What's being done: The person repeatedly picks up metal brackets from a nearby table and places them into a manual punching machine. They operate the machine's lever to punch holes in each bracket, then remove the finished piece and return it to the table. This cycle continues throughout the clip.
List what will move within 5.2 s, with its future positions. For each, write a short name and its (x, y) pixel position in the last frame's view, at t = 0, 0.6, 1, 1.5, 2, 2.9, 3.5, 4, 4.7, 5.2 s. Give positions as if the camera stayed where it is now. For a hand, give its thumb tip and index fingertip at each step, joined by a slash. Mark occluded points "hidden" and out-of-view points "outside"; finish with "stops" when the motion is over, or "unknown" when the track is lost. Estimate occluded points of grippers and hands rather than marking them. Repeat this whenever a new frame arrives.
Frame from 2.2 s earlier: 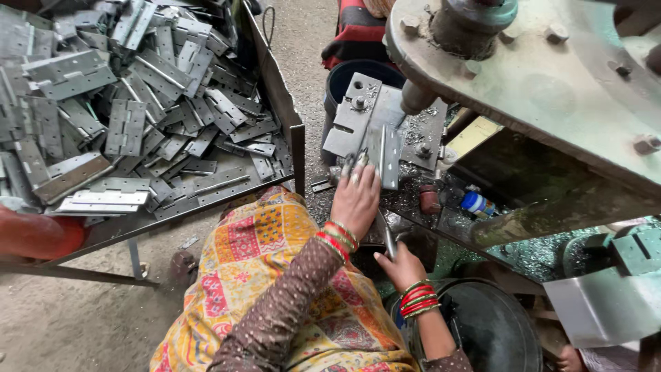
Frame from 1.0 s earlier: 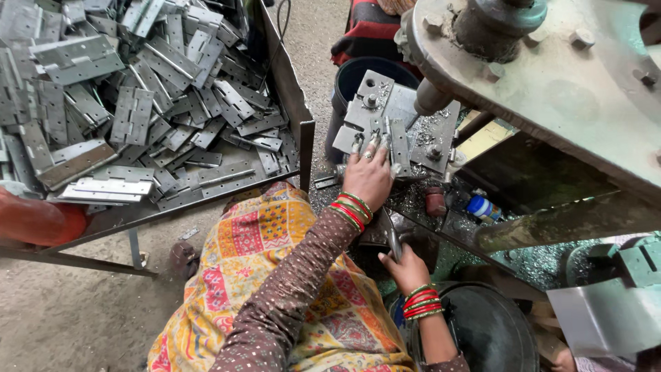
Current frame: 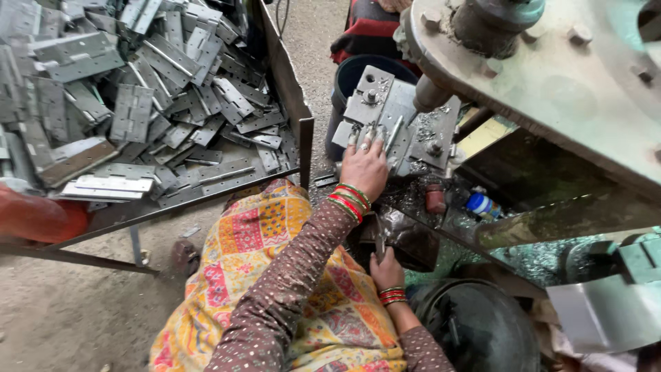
steel hinge with holes: (393, 139) (394, 124) (394, 110) (395, 103) (400, 100) stops
steel hinge with holes: (107, 187) (107, 187) (107, 187) (107, 187) (107, 187) (116, 187) (296, 160) (382, 151) (389, 141) (395, 127)
metal machine lever handle: (380, 246) (378, 243) (390, 237) (393, 236) (381, 245) (424, 236) (401, 241) (394, 241) (383, 246) (389, 244)
left hand: (383, 160)/(379, 146) (385, 148)/(383, 137) (388, 140)/(385, 136) (383, 137)/(382, 137) (378, 148)/(378, 149) (163, 181)/(163, 184) (296, 117)/(291, 112) (397, 160)/(373, 122) (383, 156)/(378, 141) (386, 152)/(384, 144)
right hand: (370, 250)/(382, 249) (370, 249)/(382, 248) (380, 248)/(397, 248) (381, 251)/(397, 254) (371, 254)/(385, 248) (397, 236)/(411, 239) (388, 251)/(406, 254) (382, 252)/(402, 254) (371, 255)/(383, 256) (378, 252)/(392, 253)

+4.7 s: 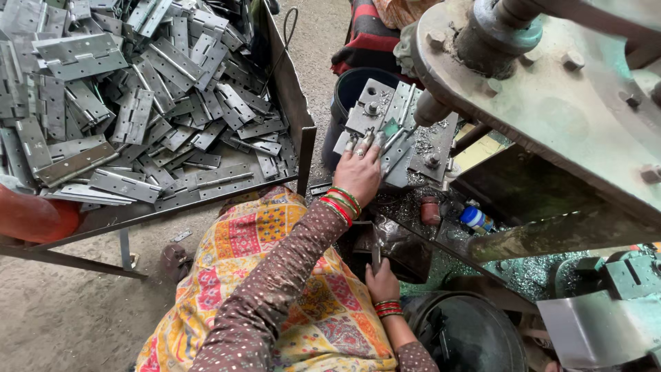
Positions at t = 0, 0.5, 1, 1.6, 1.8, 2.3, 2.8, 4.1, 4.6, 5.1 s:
steel hinge with holes: (386, 150) (393, 136) (401, 124) (404, 117) (405, 113) (395, 175) (383, 145) (398, 153) (396, 138) (398, 124)
metal machine lever handle: (376, 255) (382, 253) (390, 250) (385, 256) (378, 254) (395, 253) (393, 252) (380, 256) stops
left hand: (380, 165)/(376, 150) (383, 161)/(382, 153) (391, 151)/(390, 146) (394, 140)/(393, 137) (392, 140)/(390, 139) (377, 197)/(381, 179) (377, 137)/(370, 133) (388, 174)/(382, 166) (385, 159)/(382, 149) (391, 152)/(387, 147)
right hand: (364, 264)/(376, 265) (370, 260)/(385, 263) (378, 260)/(393, 263) (375, 264)/(388, 269) (367, 262)/(377, 262) (382, 259)/(400, 258) (383, 257)/(397, 259) (370, 265)/(384, 265) stops

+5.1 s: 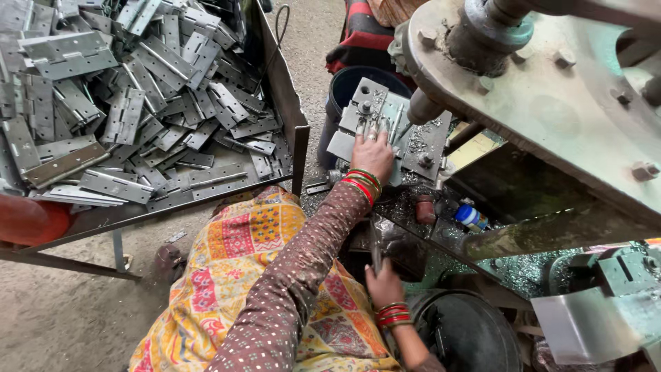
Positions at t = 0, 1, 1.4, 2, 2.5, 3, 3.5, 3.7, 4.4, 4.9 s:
steel hinge with holes: (393, 123) (404, 110) stops
steel hinge with holes: (116, 186) (116, 186) (116, 186) (121, 176) (230, 135) (378, 146) (369, 149) (369, 149) (414, 237) (406, 227)
metal machine lever handle: (376, 256) (387, 256) (410, 245) (404, 248) (387, 249) (389, 247) (390, 247) (390, 245) (410, 268) (410, 268)
left hand: (386, 151)/(383, 146) (372, 164)/(378, 152) (176, 182)/(148, 163) (143, 173)/(146, 174) (224, 151)/(231, 123) (359, 158)/(363, 137) (342, 158)/(356, 137) (350, 163)/(352, 137) (389, 243)/(391, 232) (381, 227)/(384, 216)
right hand: (368, 262)/(380, 262) (373, 268)/(392, 260) (391, 255)/(401, 257) (388, 260)/(397, 265) (374, 260)/(388, 264) (377, 259)/(392, 262) (377, 256)/(393, 259) (378, 255)/(397, 252) (425, 237)/(416, 234) (422, 236)/(415, 233)

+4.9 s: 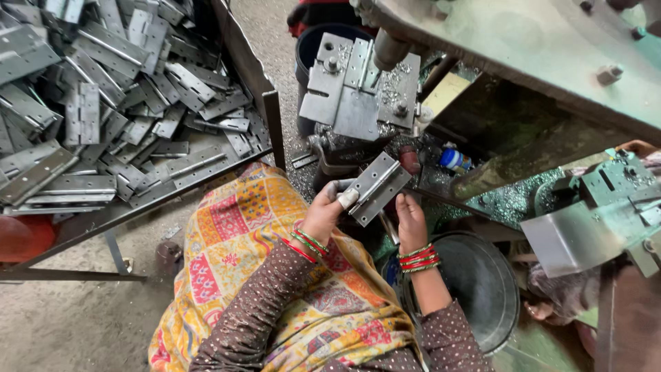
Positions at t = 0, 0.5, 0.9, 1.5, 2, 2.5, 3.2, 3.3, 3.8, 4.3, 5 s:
steel hinge with holes: (378, 188) (349, 129) (358, 116) (357, 115) (357, 91) (355, 94) (358, 91) (357, 88) (361, 74) (356, 123) (328, 109)
metal machine lever handle: (390, 229) (378, 205) (372, 203) (365, 224) (364, 215) (359, 217) (358, 223) (360, 224) (357, 222) (372, 212) (371, 215)
left hand: (353, 193)/(356, 182) (338, 157)/(314, 139) (350, 140)/(347, 133) (350, 141)/(345, 130) (352, 121)/(348, 113) (350, 123)/(344, 116) (351, 117)/(347, 110) (351, 121)/(348, 116) (354, 102)/(350, 100) (351, 150)/(349, 137) (347, 125)/(349, 105)
right hand: (398, 195)/(391, 193) (371, 209)/(382, 197) (366, 219)/(386, 210) (360, 233)/(374, 226) (357, 226)/(369, 221) (355, 228)/(368, 221) (349, 232)/(362, 230) (351, 232)/(365, 228) (350, 230)/(362, 228) (362, 221)/(381, 218) (361, 224)/(379, 222)

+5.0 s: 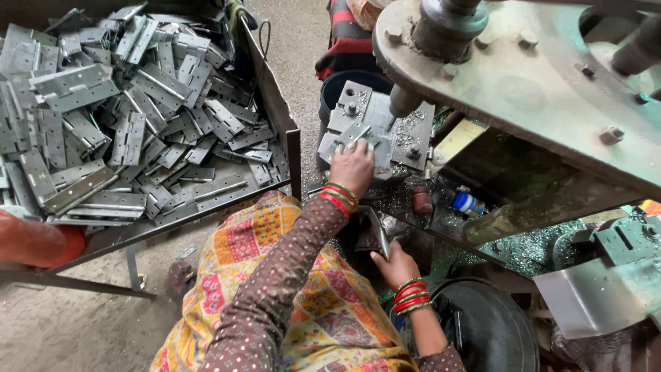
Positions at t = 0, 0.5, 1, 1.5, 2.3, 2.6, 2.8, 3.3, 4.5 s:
steel hinge with holes: (349, 142) (372, 145) (372, 149) (372, 147) (375, 136) (383, 123) (380, 120) (378, 115) (381, 110)
metal machine lever handle: (384, 244) (383, 242) (383, 247) (373, 249) (385, 249) (381, 252) (379, 249) (373, 248) (403, 238)
left hand: (366, 158)/(369, 139) (383, 170)/(366, 156) (370, 165)/(361, 151) (371, 172)/(363, 161) (369, 159)/(366, 151) (378, 148)/(376, 143) (378, 147)/(372, 145) (371, 148)/(367, 143) (159, 197)/(145, 190)
right hand: (374, 253)/(392, 252) (373, 256)/(387, 255) (372, 256)/(386, 252) (366, 259)/(379, 255) (373, 263)/(390, 260) (370, 260)/(379, 258) (372, 259)/(385, 256) (366, 258)/(378, 255) (388, 252)/(398, 256)

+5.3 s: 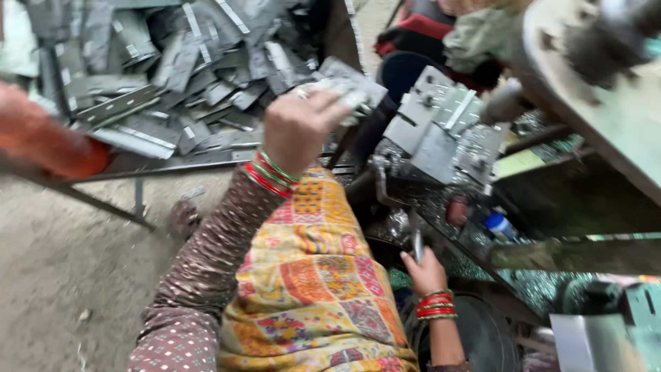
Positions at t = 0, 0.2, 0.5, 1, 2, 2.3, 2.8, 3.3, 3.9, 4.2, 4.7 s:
steel hinge with holes: (349, 91) (437, 132) (427, 151) (443, 165) (442, 147) (444, 135) (448, 140) (449, 128) (457, 111) (444, 154) (453, 172)
metal machine lever handle: (417, 244) (414, 243) (410, 246) (414, 240) (391, 248) (406, 248) (407, 252) (396, 253) (394, 249) (409, 246) (413, 245)
left hand: (334, 118)/(351, 101) (418, 168)/(438, 153) (417, 189)/(424, 147) (445, 193)/(425, 165) (428, 169)/(419, 159) (425, 160)/(421, 153) (425, 164)/(422, 159) (428, 155)/(428, 148) (435, 137)/(431, 135) (422, 181)/(424, 163) (450, 152)/(433, 146)
right hand: (404, 255)/(416, 261) (401, 253)/(415, 259) (398, 253)/(414, 258) (400, 251)/(418, 252) (380, 256)/(392, 257) (394, 261)/(409, 266) (394, 262)/(410, 265) (385, 258)/(397, 260) (384, 255)/(394, 256) (398, 252)/(412, 257) (399, 254)/(412, 259)

